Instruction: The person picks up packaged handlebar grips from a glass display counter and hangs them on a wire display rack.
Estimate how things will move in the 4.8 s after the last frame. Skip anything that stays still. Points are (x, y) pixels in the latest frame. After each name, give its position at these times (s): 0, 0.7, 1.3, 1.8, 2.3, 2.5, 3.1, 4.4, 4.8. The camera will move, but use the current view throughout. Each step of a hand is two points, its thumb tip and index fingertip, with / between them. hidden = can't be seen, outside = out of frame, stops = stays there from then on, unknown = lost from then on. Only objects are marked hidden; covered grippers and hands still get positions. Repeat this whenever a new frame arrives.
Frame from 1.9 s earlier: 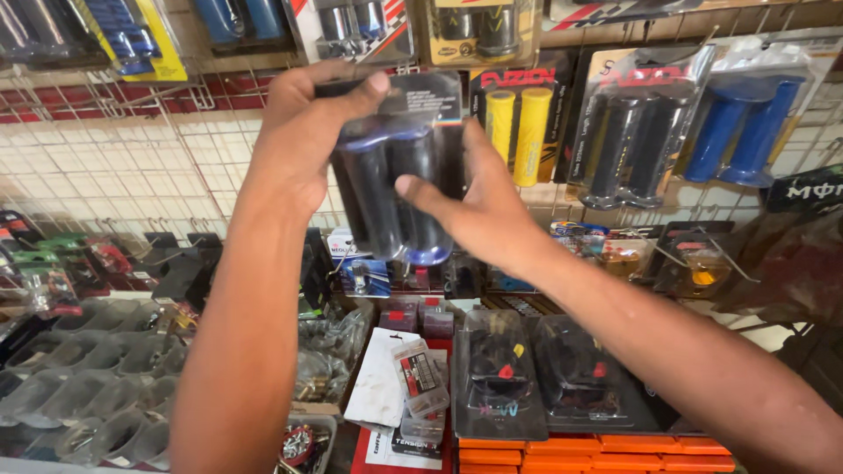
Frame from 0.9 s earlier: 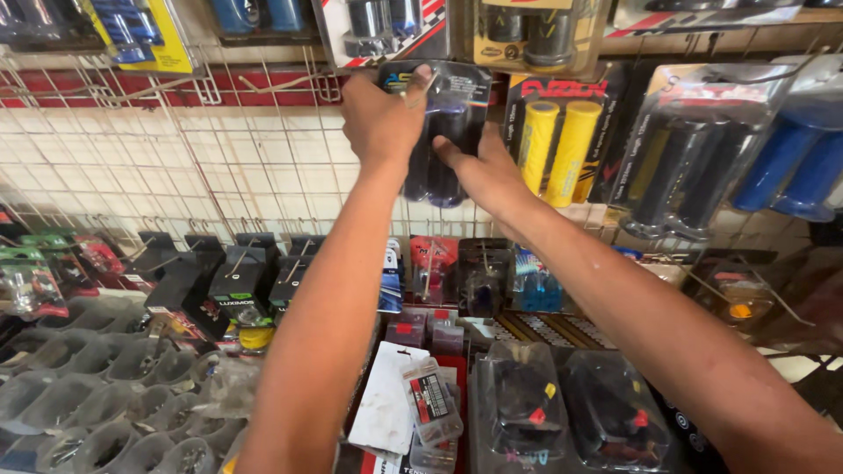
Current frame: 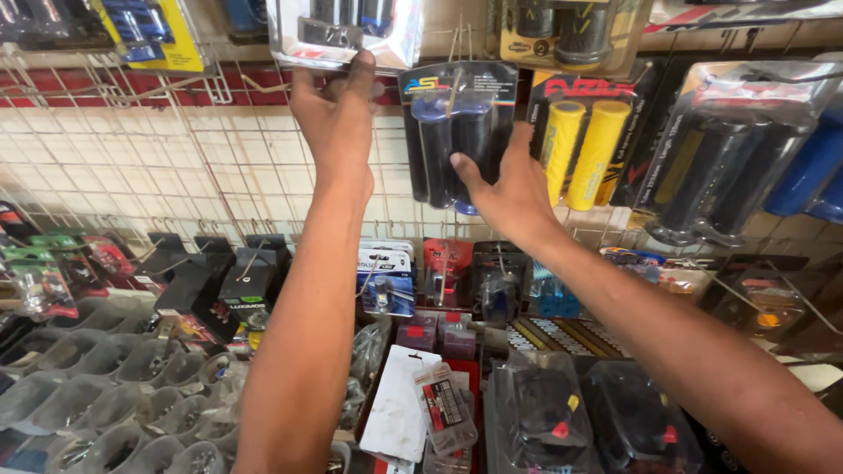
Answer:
pack of black grips with blue ends: (457, 136) (450, 136) (491, 138) (457, 139) (452, 138) (447, 140) (458, 142) (436, 143) (438, 141)
white and red pack of chrome-ended grips: (345, 26) (377, 33) stops
tan Domino pack of black grips: (566, 32) (566, 32) (566, 32) (567, 25) (559, 34) (554, 38) stops
left hand: (366, 58)/(339, 43) (386, 59)/(380, 66) (484, 50)/(465, 60) outside outside outside/(524, 7) (448, 62)/(436, 49) (389, 142)/(370, 116) (267, 140)/(215, 106)
right hand: (455, 157)/(507, 129) (442, 157)/(500, 136) (459, 173)/(514, 152) (468, 185)/(501, 106) (457, 211)/(435, 129) (456, 214)/(437, 131) (445, 211)/(420, 126) (442, 211)/(416, 123) (427, 218)/(387, 160)

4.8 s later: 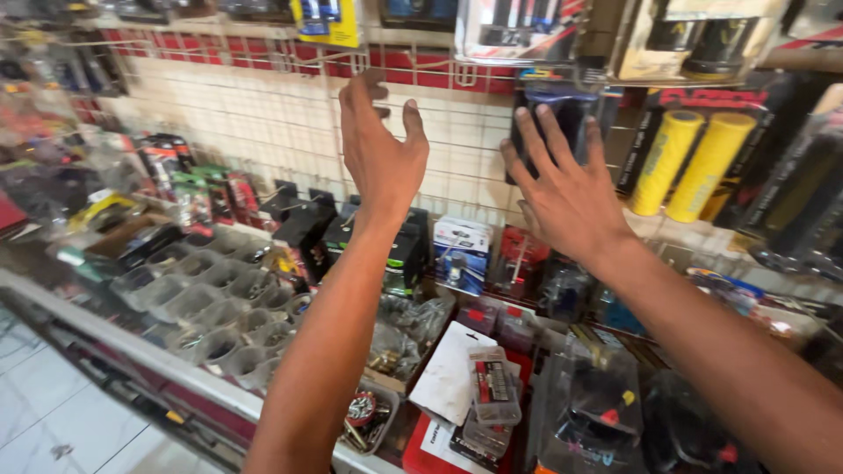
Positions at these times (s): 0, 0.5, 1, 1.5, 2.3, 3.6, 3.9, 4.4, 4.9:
left hand: (412, 110)/(381, 77) (366, 121)/(292, 60) (365, 129)/(297, 64) (480, 125)/(475, 72) (496, 106)/(532, 19) (492, 131)/(498, 64) (476, 180)/(480, 125) (415, 259)/(414, 211) (348, 457)/(304, 411)
right hand: (531, 203)/(508, 143) (525, 207)/(507, 147) (558, 195)/(531, 166) (551, 184)/(526, 133) (557, 178)/(532, 131) (541, 223)/(517, 164) (532, 256)/(509, 191) (524, 293)/(489, 228) (454, 429)/(399, 361)

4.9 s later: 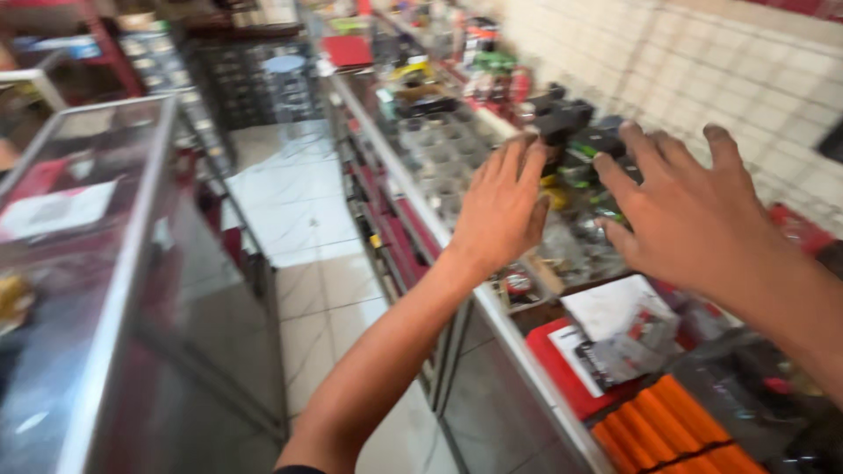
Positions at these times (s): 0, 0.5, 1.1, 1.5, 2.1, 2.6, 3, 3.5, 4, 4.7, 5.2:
TDX pack of gray and black grips: hidden outside outside outside outside outside outside outside outside (323, 346) (480, 256)
left hand: (538, 204)/(538, 149) (336, 337)/(310, 293) outside outside outside outside outside outside outside (327, 347)/(321, 345) (470, 267)/(466, 265)
right hand: (614, 229)/(610, 157) (367, 352)/(349, 290) outside/(137, 469) outside outside outside outside outside outside/(189, 424) (345, 334)/(350, 337) (486, 271)/(492, 270)

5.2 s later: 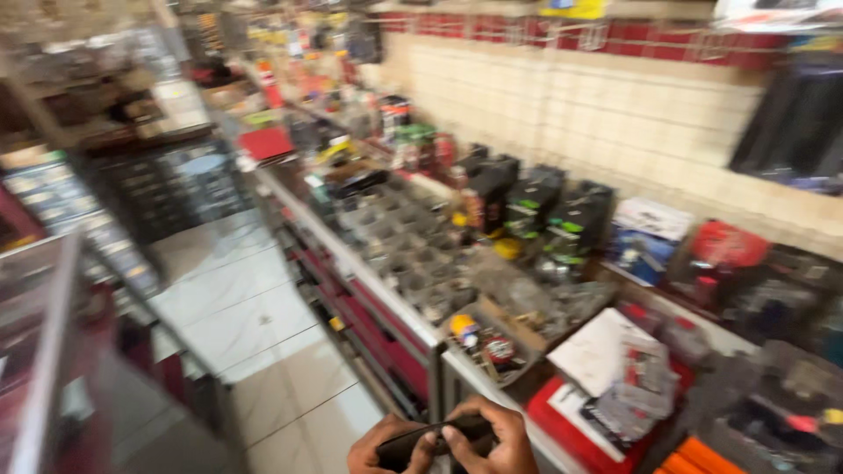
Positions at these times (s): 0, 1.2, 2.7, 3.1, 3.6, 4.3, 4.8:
TDX pack of gray and black grips: (439, 454) (601, 157) (620, 100) (621, 104) (630, 96) (653, 96) (656, 93)
left hand: (431, 435)/(425, 431) (606, 73)/(618, 71) (631, 20)/(638, 2) (638, 25)/(643, 12) (645, 28)/(642, 24) (669, 27)/(657, 25) (665, 31)/(641, 15)
right hand: (450, 432)/(457, 428) (651, 92)/(660, 90) (650, 13)/(655, 12) (657, 25)/(667, 23) (661, 34)/(684, 38) (686, 34)/(727, 49) (682, 34)/(735, 42)

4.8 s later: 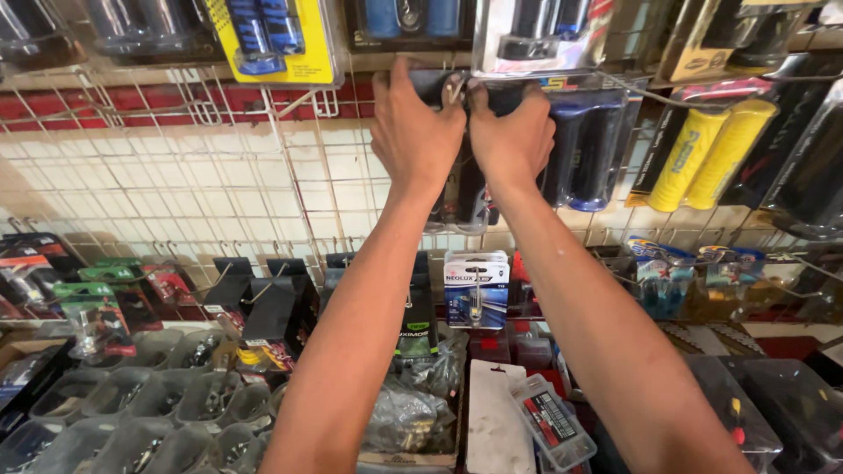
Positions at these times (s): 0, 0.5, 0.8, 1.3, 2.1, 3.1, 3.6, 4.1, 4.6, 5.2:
pack of black grips with blue ends: (586, 142) (586, 142) (586, 142) (586, 142) (586, 142) (586, 142) (586, 142) (586, 142) (586, 142) (604, 155)
white and red pack of chrome-ended grips: (543, 32) (543, 32) (543, 32) (572, 19) (568, 3) (563, 14) outside (562, 34) stops
left hand: (456, 86)/(415, 67) (454, 86)/(399, 74) (452, 87)/(393, 74) (443, 127)/(411, 96) (482, 138)/(456, 88) (420, 57)/(405, 11) (427, 43)/outside (431, 98)/(393, 2) (473, 229)/(452, 168) (480, 260)/(448, 198)
right hand: (473, 87)/(520, 88) (464, 127)/(536, 90) (467, 162)/(502, 108) (540, 100)/outside (573, 69)/outside (560, 85)/outside (544, 61)/outside (521, 135)/(542, 48) (484, 233)/(518, 168) (542, 214)/(621, 141)

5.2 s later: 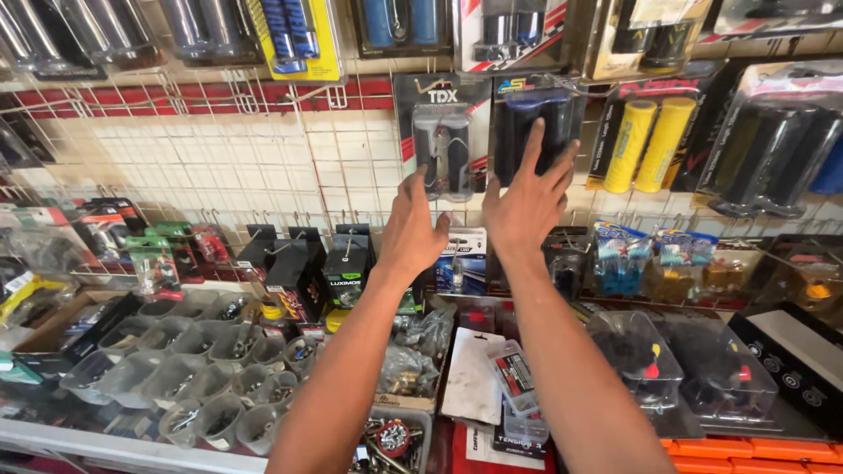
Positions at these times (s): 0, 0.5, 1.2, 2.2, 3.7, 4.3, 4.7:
pack of black grips with blue ends: (535, 132) (529, 127) (519, 125) (548, 136) hidden hidden hidden
left hand: (445, 217)/(419, 165) (464, 172)/(460, 123) (453, 172)/(459, 118) (452, 202)/(464, 142) outside unknown
right hand: (494, 181)/(545, 120) (501, 152)/(565, 97) (505, 155)/(550, 90) (509, 179)/(570, 113) outside unknown

